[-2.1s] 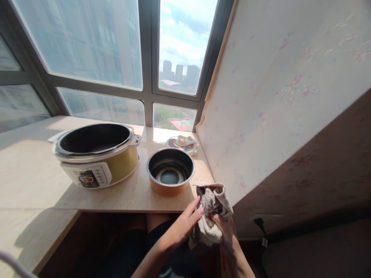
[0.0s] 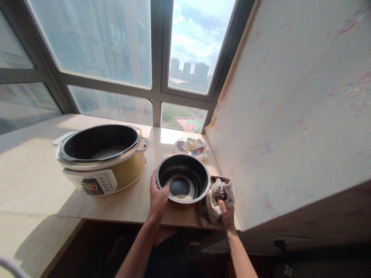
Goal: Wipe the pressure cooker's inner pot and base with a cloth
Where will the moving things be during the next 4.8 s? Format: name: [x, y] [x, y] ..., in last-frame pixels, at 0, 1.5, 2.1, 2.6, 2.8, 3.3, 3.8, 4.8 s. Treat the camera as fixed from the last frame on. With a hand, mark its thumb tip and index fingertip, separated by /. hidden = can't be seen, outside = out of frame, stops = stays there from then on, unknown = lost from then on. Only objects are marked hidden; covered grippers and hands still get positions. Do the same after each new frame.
copper-colored inner pot: [183, 180] [181, 183] [179, 182] [176, 178] [174, 178] [172, 178] [168, 180] [166, 187]
beige and brown cloth: [217, 199] [216, 197] [219, 196] [218, 196] [218, 199] [205, 195] [202, 188] [213, 197]
left hand: [167, 186]/[157, 169] [179, 203]/[151, 192] [203, 210]/[202, 192] [189, 192]/[188, 199] [179, 182]/[178, 184] [171, 175]/[169, 178] [163, 183]/[159, 187] [162, 211]/[158, 211]
right hand: [217, 197]/[218, 193] [218, 198]/[217, 193] [219, 197]/[218, 191] [222, 195]/[220, 191] [222, 198]/[221, 193] [203, 202]/[215, 179] [202, 188]/[203, 175] [222, 196]/[218, 195]

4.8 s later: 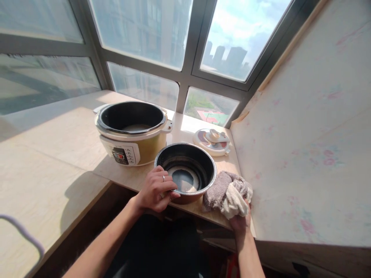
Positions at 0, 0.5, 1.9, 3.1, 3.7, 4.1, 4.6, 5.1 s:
beige and brown cloth: [229, 195] hidden [227, 193] [228, 195] [228, 196] [242, 171] [185, 163] [181, 180]
left hand: [179, 193]/[175, 192] [180, 200]/[174, 199] [165, 177]/[155, 159] [166, 175]/[158, 158] [165, 176]/[158, 163] [166, 178]/[159, 163] [168, 180]/[160, 162] [168, 181]/[160, 162]

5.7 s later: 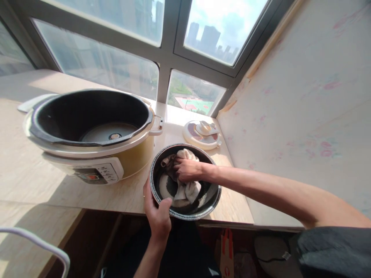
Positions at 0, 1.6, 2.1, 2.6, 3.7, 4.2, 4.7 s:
beige and brown cloth: [184, 179] [184, 194] [182, 193] [179, 192] [153, 180] [160, 166] [195, 156]
left hand: [168, 195]/[155, 174] [167, 194]/[154, 174] [164, 196]/[156, 176] [164, 197]/[153, 175] [167, 197]/[163, 194] [162, 193]/[155, 179] [164, 190]/[158, 172]
right hand: [180, 175]/[187, 181] [178, 198]/[182, 197] unknown

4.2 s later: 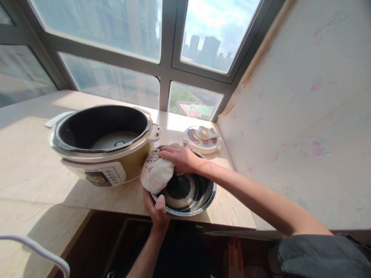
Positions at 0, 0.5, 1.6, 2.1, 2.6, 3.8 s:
copper-colored inner pot: [184, 184] [185, 181] [185, 179] [185, 180] [185, 180] [175, 196]
beige and brown cloth: [158, 170] [191, 160] [189, 197] [168, 195] [162, 182] [85, 224]
left hand: [160, 195]/[154, 182] [161, 192]/[156, 175] [161, 188]/[158, 173] unknown
right hand: [168, 165]/[158, 159] [199, 166]/[193, 153] [197, 208]/[193, 196] [174, 204]/[166, 188] [176, 191]/[166, 179] outside/[80, 219]

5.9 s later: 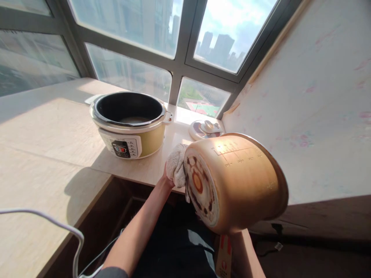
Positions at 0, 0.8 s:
copper-colored inner pot: [235, 183] [205, 152]
beige and brown cloth: [177, 167] [180, 185]
left hand: [181, 153]/[186, 155] [172, 176]/[174, 175]
right hand: [232, 194]/[224, 189] [219, 174]/[215, 166]

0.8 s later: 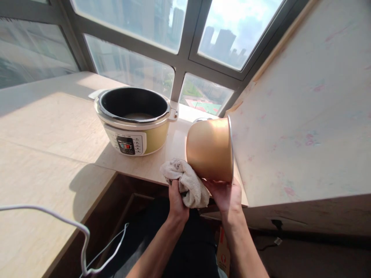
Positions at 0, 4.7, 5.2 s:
copper-colored inner pot: [210, 150] [202, 148] [203, 147]
beige and brown cloth: [185, 182] [167, 172] [176, 181]
left hand: [178, 173]/[179, 172] [170, 182]/[167, 177] unknown
right hand: [224, 171]/[220, 163] [208, 162]/[214, 160] [210, 159]/[214, 159]

